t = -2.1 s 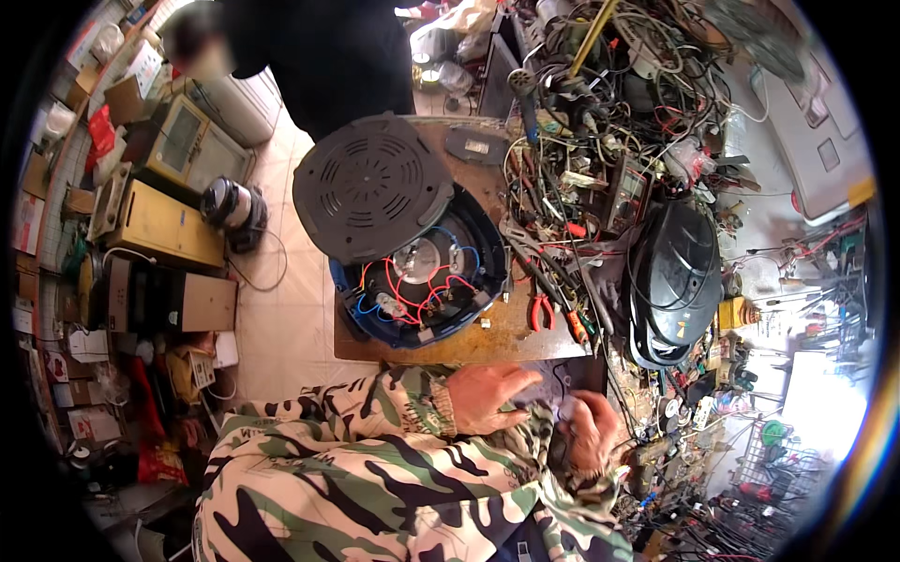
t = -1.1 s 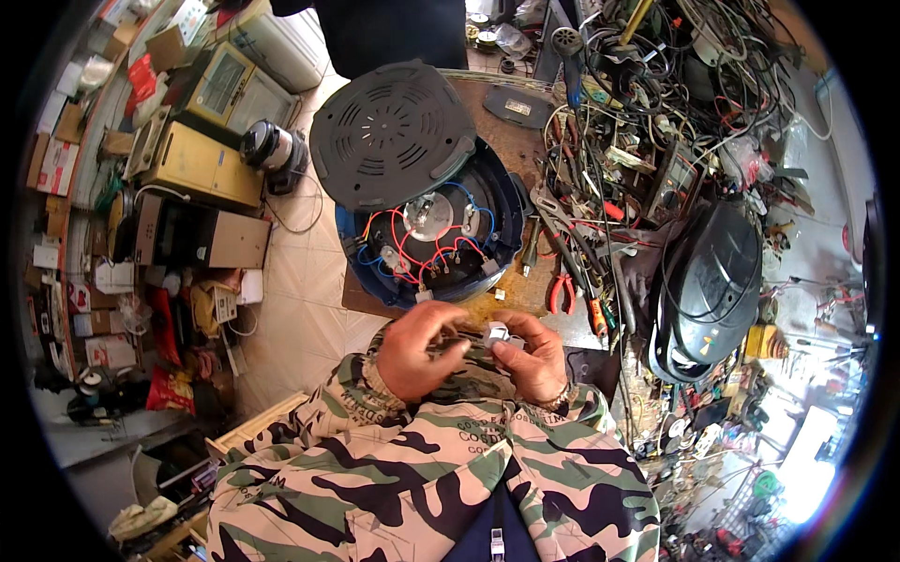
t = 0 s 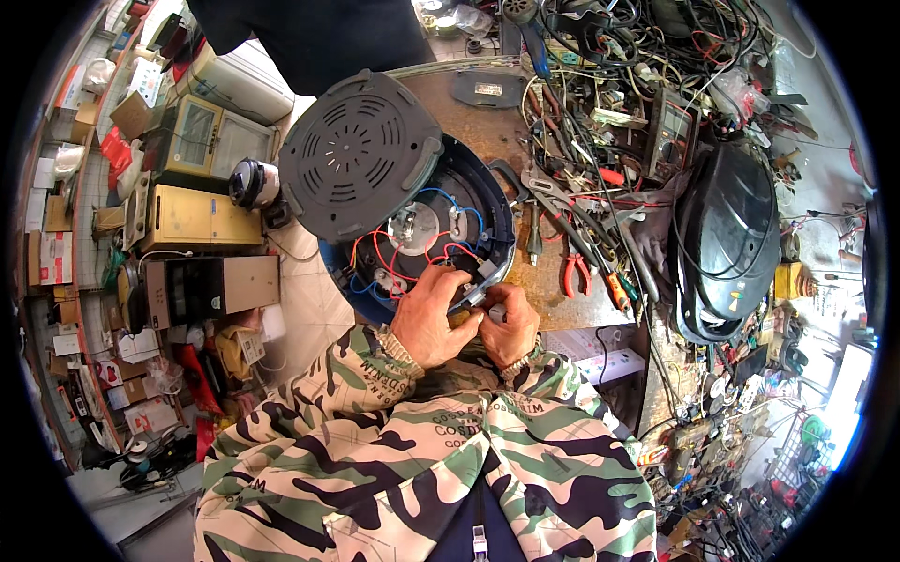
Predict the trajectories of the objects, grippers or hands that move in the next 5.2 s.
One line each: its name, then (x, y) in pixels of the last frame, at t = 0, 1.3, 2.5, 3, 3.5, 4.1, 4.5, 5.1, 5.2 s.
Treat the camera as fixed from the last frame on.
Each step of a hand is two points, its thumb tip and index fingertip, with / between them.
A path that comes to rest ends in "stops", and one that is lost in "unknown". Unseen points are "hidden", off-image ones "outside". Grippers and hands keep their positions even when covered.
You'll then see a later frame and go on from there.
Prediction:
small white rocker switch: (496, 312) hidden hidden hidden hidden (517, 311) (497, 316) (465, 305) (461, 308)
dark blue electric cooker with grey vented cover: (412, 223) (401, 228) (405, 231) (400, 229) (395, 234) (398, 236) (399, 239) (403, 234) (392, 233)
left hand: (475, 315)/(466, 274) (482, 305)/(474, 287) (484, 305)/(476, 295) (481, 308)/(470, 295) (432, 329)/(423, 313) (441, 323)/(433, 305) (448, 327)/(446, 295) (459, 336)/(456, 301) (453, 334)/(450, 303)
right hand: (476, 307)/(491, 289) (494, 302)/(490, 266) (488, 298)/(500, 271) (489, 297)/(493, 268) (511, 300)/(524, 265) (510, 326)/(516, 299) (492, 323)/(501, 300) (478, 300)/(466, 296) (472, 299)/(458, 296)

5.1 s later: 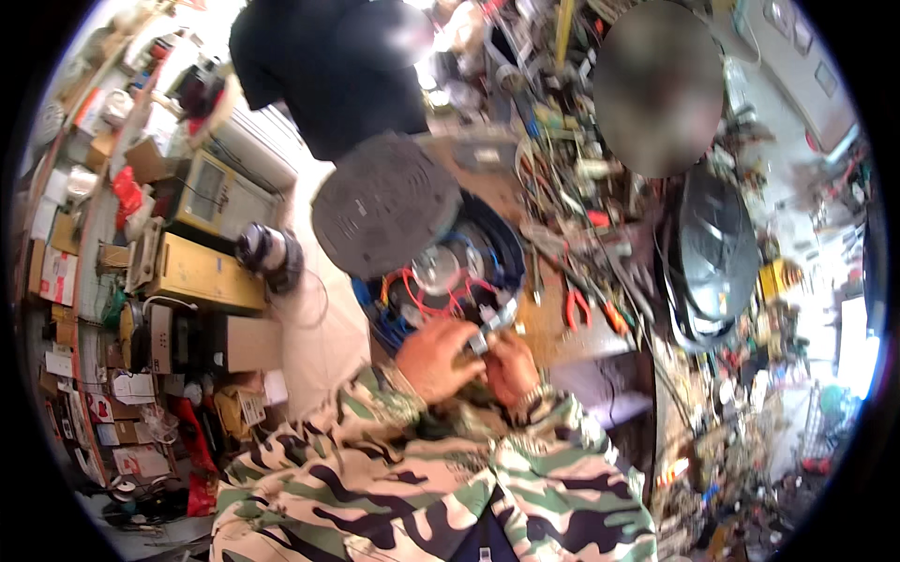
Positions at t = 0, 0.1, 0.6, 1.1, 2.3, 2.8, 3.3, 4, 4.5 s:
small white rocker switch: (480, 341) (475, 343) (483, 334) (475, 338) (477, 341) (478, 341) (473, 337) (488, 318) (488, 318)
left hand: (479, 363)/(475, 331) (474, 361)/(470, 331) (483, 345)/(476, 323) (475, 351)/(473, 318) (478, 355)/(470, 334) (478, 355)/(471, 336) (474, 358)/(468, 345) (455, 302)/(460, 285) (464, 301)/(470, 290)
right hand: (492, 334)/(481, 332) (487, 332)/(474, 331) (493, 332)/(483, 320) (481, 340)/(482, 331) (492, 346)/(485, 318) (494, 342)/(487, 319) (493, 338)/(486, 323) (515, 323)/(516, 289) (528, 325)/(545, 286)

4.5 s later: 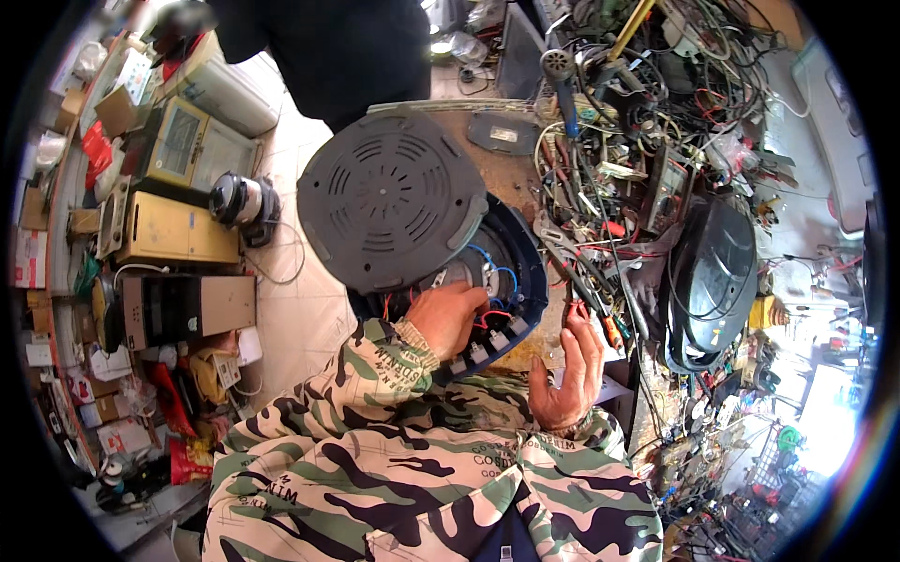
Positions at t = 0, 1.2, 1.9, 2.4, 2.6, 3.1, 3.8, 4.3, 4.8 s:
left hand: (471, 316)/(478, 305) (457, 329)/(454, 310) (465, 332)/(464, 320) (471, 332)/(468, 325) (472, 334)/(470, 326) (470, 343)/(474, 332) (470, 339)/(476, 329) (438, 327)/(444, 315) (446, 341)/(459, 329)
right hand: (541, 357)/(568, 328) (503, 363)/(511, 341) (506, 370)/(510, 352) (487, 369)/(488, 358) (488, 370)/(489, 359) (491, 373)/(492, 351) (493, 370)/(490, 350) (501, 365)/(497, 354) (496, 354)/(501, 331)

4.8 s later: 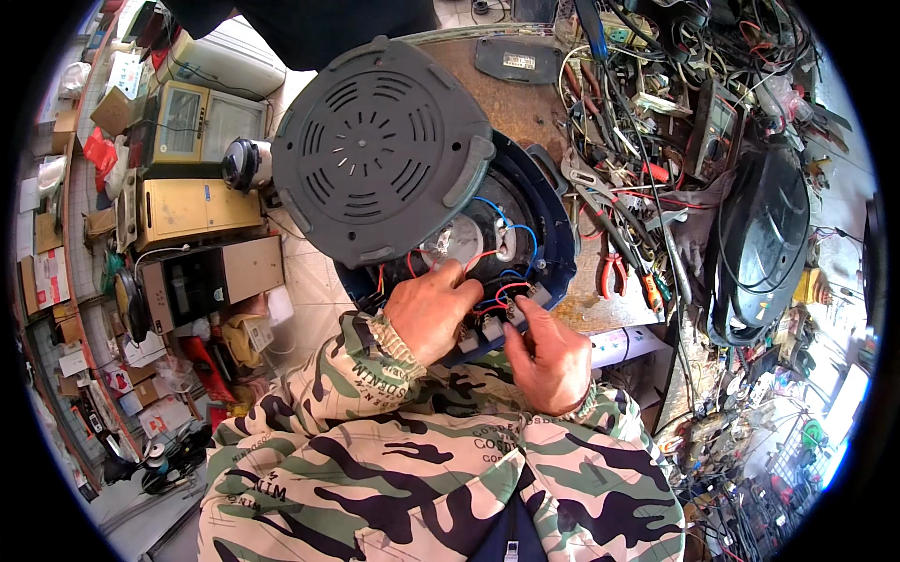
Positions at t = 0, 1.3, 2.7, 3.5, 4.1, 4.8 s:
red-handled pliers: (612, 263) (612, 263) (612, 263) (605, 278) (588, 325) (555, 296)
left hand: (458, 309)/(473, 295) (484, 299)/(494, 292) (462, 273)/(462, 265) (489, 250)/(491, 239) (495, 250)/(500, 240) (500, 260)/(505, 247)
right hand: (514, 328)/(521, 301) (516, 337)/(526, 326) (575, 309)/(584, 305) (598, 280)/(607, 287) (587, 325)/(588, 315) (576, 321)/(587, 285)

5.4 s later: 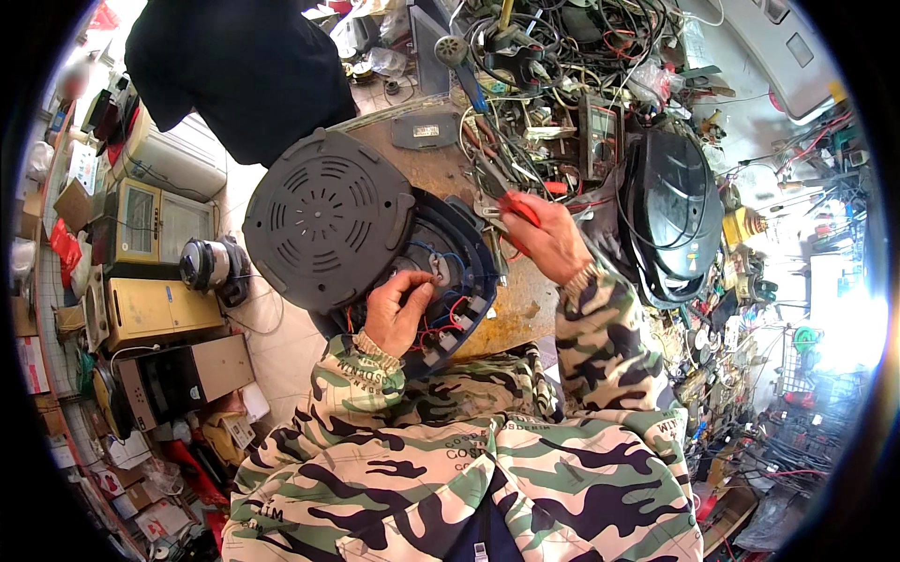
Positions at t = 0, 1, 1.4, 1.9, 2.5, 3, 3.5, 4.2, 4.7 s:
red-handled pliers: (510, 202) (492, 314) (495, 313) (492, 311) (544, 287) (530, 270) (538, 266) stops
left hand: (430, 286)/(431, 280) (442, 298)/(443, 290) (442, 302)/(443, 294) (443, 301)/(442, 294) (439, 299)/(439, 292) (434, 321)/(440, 313) (434, 324)/(441, 312) (433, 329)/(446, 318) (432, 325)/(438, 300)
right hand: (507, 218)/(503, 205) (512, 330)/(512, 303) (513, 327)/(512, 299) (510, 323)/(510, 297) (542, 300)/(546, 290) (521, 296)/(540, 274) (461, 353)/(456, 341) (461, 350)/(456, 346) (471, 350)/(465, 345)

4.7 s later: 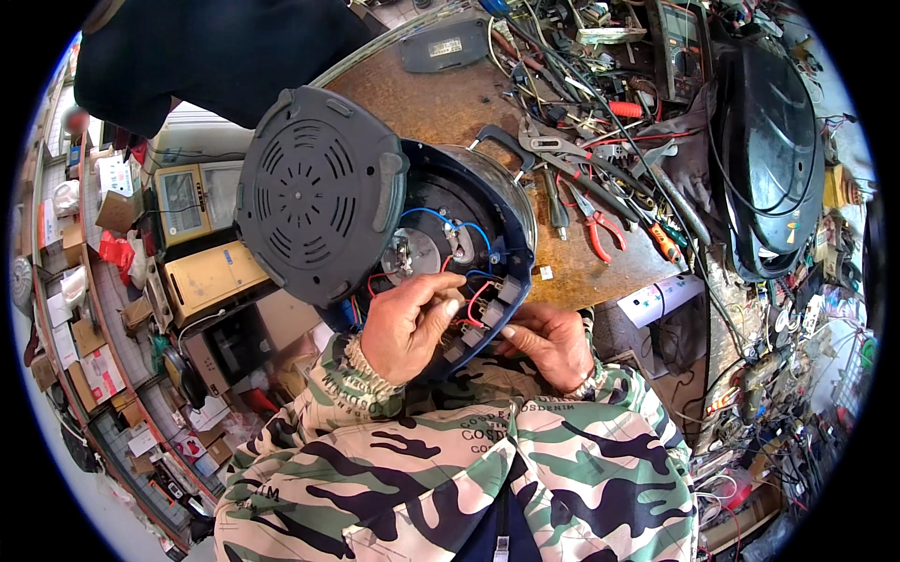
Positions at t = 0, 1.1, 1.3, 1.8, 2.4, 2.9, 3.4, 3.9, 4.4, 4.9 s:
red-handled pliers: (595, 222) (597, 226) (607, 252) (525, 319) (520, 316) (521, 310) (520, 314) (599, 232) stops
left hand: (453, 309)/(459, 278) (455, 287)/(462, 272) (454, 282)/(465, 273) (471, 292)/(473, 284) (475, 295)/(475, 288) (472, 295)/(471, 288) (472, 292)/(469, 286) (472, 306)/(485, 301) (466, 291)/(467, 284) (468, 292)/(468, 285)
right hand: (507, 329)/(503, 318) (601, 235)/(616, 228) (600, 259)/(610, 255) (562, 315)/(566, 279) (561, 308)/(559, 274) (563, 305)/(555, 270) (557, 307)/(557, 280) (601, 242)/(611, 232) (551, 279)/(568, 258) (498, 330)/(508, 314)

